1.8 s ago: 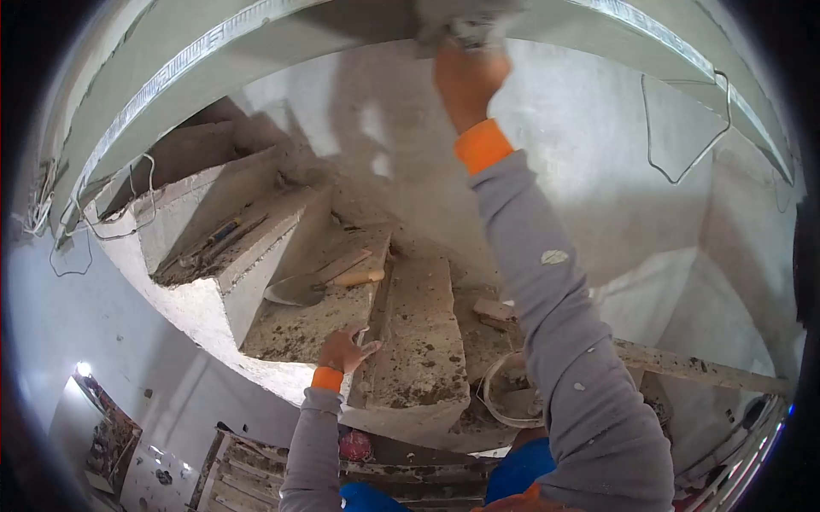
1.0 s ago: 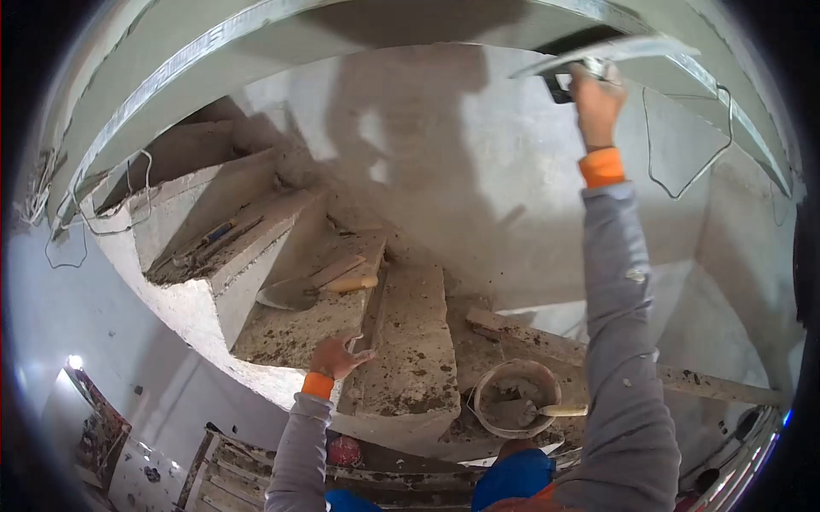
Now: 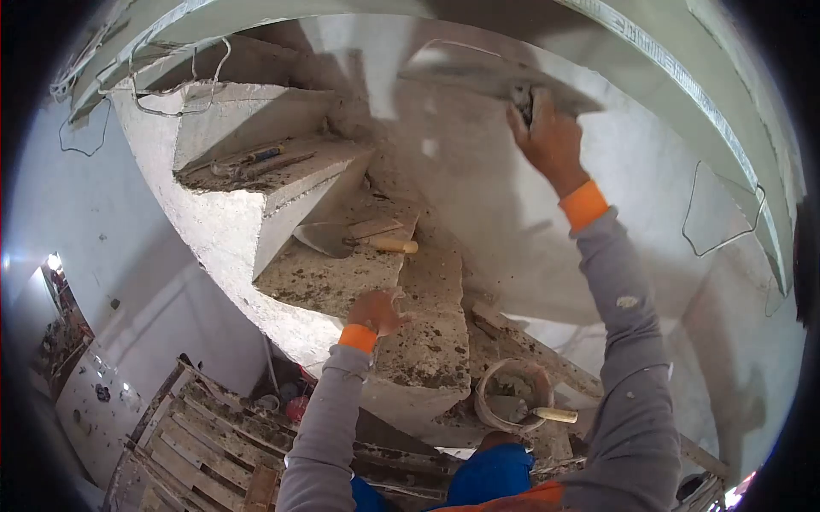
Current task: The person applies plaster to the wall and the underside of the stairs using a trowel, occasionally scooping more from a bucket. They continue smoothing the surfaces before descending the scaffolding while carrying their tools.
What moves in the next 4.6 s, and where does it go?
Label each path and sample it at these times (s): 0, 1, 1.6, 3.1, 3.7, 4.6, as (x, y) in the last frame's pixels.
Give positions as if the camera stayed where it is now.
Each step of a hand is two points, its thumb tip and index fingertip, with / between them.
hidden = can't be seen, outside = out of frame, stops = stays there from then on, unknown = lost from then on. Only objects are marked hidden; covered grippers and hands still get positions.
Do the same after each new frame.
rectangular metal plastering trowel with black handle: (506, 81) outside (669, 108) (422, 113) (604, 340) (565, 390)
right hand: (510, 106)/(533, 96) (410, 16)/(416, 22) (653, 108)/(644, 108) (457, 163)/(470, 167) (588, 359)/(586, 361) (552, 399)/(557, 389)

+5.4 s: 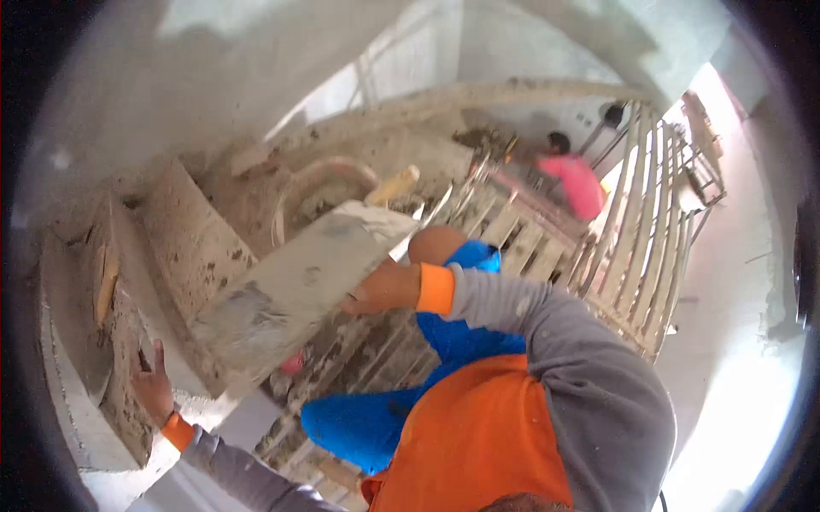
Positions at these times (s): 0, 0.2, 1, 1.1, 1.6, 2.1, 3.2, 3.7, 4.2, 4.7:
rectangular metal plastering trowel with black handle: (305, 289) (350, 253) (463, 136) (465, 114) (517, 96) (515, 88) (532, 91) outside hidden hidden
left hand: (156, 349)/(136, 341) (157, 349)/(135, 335) (157, 348)/(132, 334) (157, 348)/(132, 336) (256, 291)/(230, 276) (250, 288)/(230, 272) (262, 262)/(246, 255) (249, 279)/(233, 275) (235, 276)/(221, 280) (243, 272)/(230, 283)
right hand: (330, 300)/(312, 276) (369, 278)/(354, 244) (430, 197)/(444, 172) (438, 182)/(452, 161) (492, 156)/(493, 146) (488, 151)/(487, 141) (503, 139)/(504, 132) outside unknown

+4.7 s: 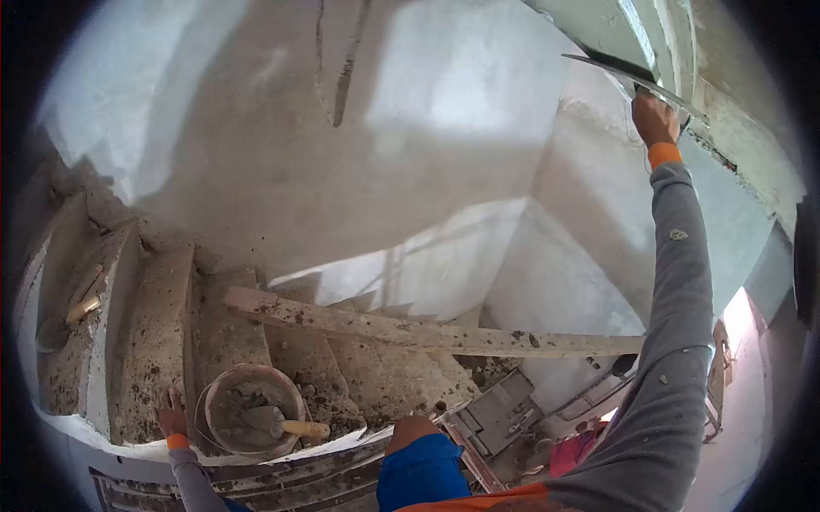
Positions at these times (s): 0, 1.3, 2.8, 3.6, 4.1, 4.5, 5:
rectangular metal plastering trowel with black handle: (639, 83) (606, 71) (669, 144) (541, 59) (538, 93) (478, 297) (468, 336)
right hand: (641, 96)/(643, 96) (591, 95)/(614, 94) (650, 138)/(669, 130) (543, 57)/(552, 30) (539, 110)/(544, 78) (474, 339)/(487, 343) (473, 338)/(488, 342)

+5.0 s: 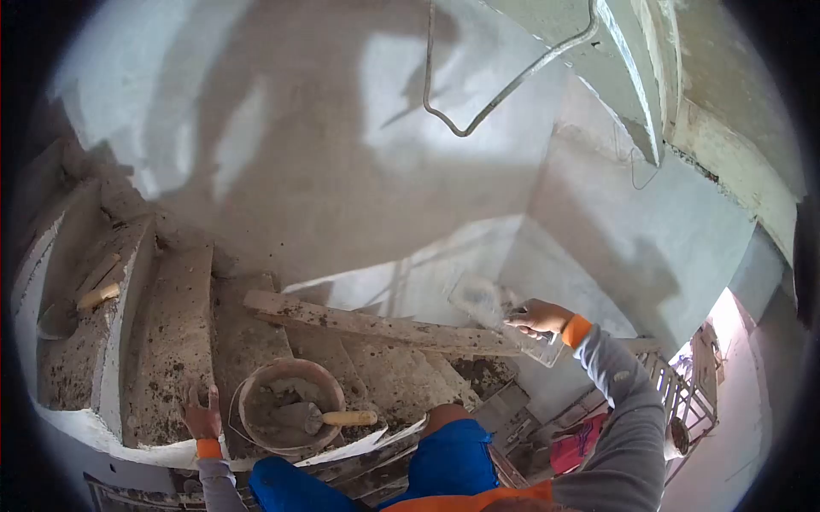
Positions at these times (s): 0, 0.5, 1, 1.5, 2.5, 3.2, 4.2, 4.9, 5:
rectangular metal plastering trowel with black handle: (505, 317) (597, 64) (612, 97) (598, 60) (588, 34) (614, 86) (624, 69) (633, 100) (632, 89)
right hand: (510, 318)/(521, 321) (593, 91)/(610, 91) (606, 107)/(613, 107) (591, 79)/(602, 80) (580, 61)/(596, 61) (606, 98)/(612, 98) (625, 81)/(641, 91) (636, 115)/(641, 115) (635, 105)/(643, 105)

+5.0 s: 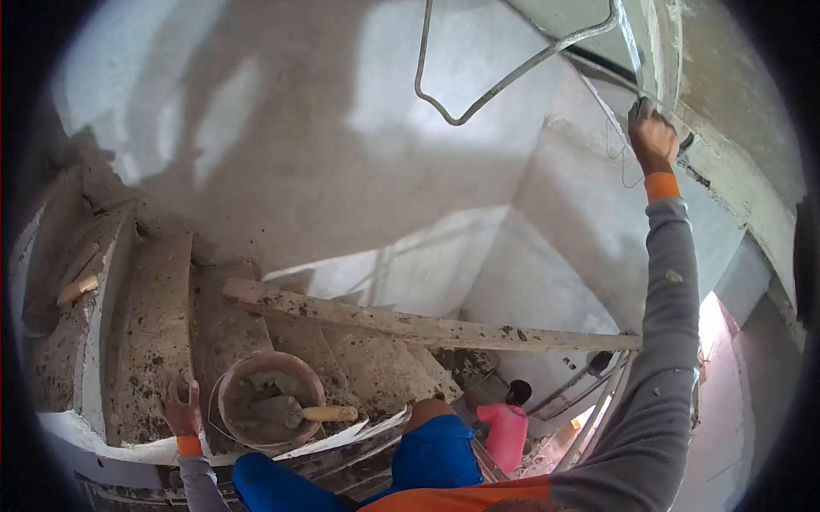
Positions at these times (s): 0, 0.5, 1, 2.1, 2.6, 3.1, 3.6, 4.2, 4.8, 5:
rectangular metal plastering trowel with black handle: (635, 90) (635, 119) (577, 26) (591, 65) (601, 71) (571, 32) (614, 147) (396, 342) stops
left hand: (192, 385)/(174, 383) (193, 385)/(172, 383) (195, 386)/(173, 381) (196, 386)/(172, 386) (196, 387)/(174, 385) (194, 387)/(171, 384) (197, 388)/(172, 381) (201, 386)/(174, 381) (196, 387)/(170, 379) (187, 385)/(160, 372)
right hand: (637, 106)/(645, 106) (630, 136)/(637, 134) (551, 26)/(533, 27) (579, 56)/(567, 51) (592, 68)/(582, 65) (564, 31)/(547, 32) (606, 142)/(597, 134) (397, 342)/(392, 338) (381, 360)/(389, 346) (387, 354)/(400, 338)

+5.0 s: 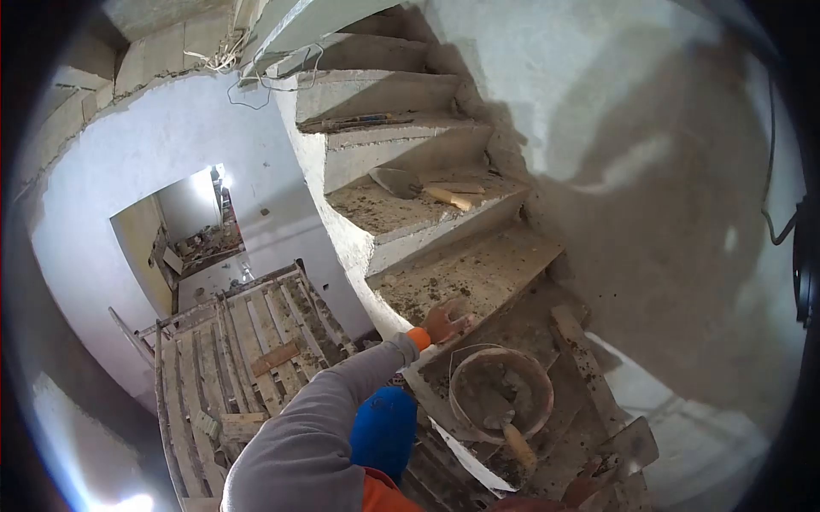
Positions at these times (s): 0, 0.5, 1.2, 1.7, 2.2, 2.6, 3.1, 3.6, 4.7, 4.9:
rectangular metal plastering trowel with black handle: (615, 457) (624, 460) (630, 459) (634, 461) (633, 461) (593, 448) (526, 362) (510, 337) (478, 326) (477, 330)
left hand: (471, 319)/(462, 295) (454, 27)/(438, 6) outside (541, 118)/(536, 97) (543, 491)/(567, 477) (551, 477)/(571, 449) (537, 397)/(542, 376) (510, 346)/(516, 339) (466, 326)/(471, 328) (466, 328)/(469, 329)
right hand: (599, 460)/(619, 462) (602, 463)/(615, 466) (604, 468)/(623, 472) (600, 471)/(618, 470) (578, 481)/(607, 473) (546, 472)/(585, 462) (519, 478)/(559, 463) (562, 434)/(561, 437) (543, 438)/(540, 433) (542, 434)/(540, 437)

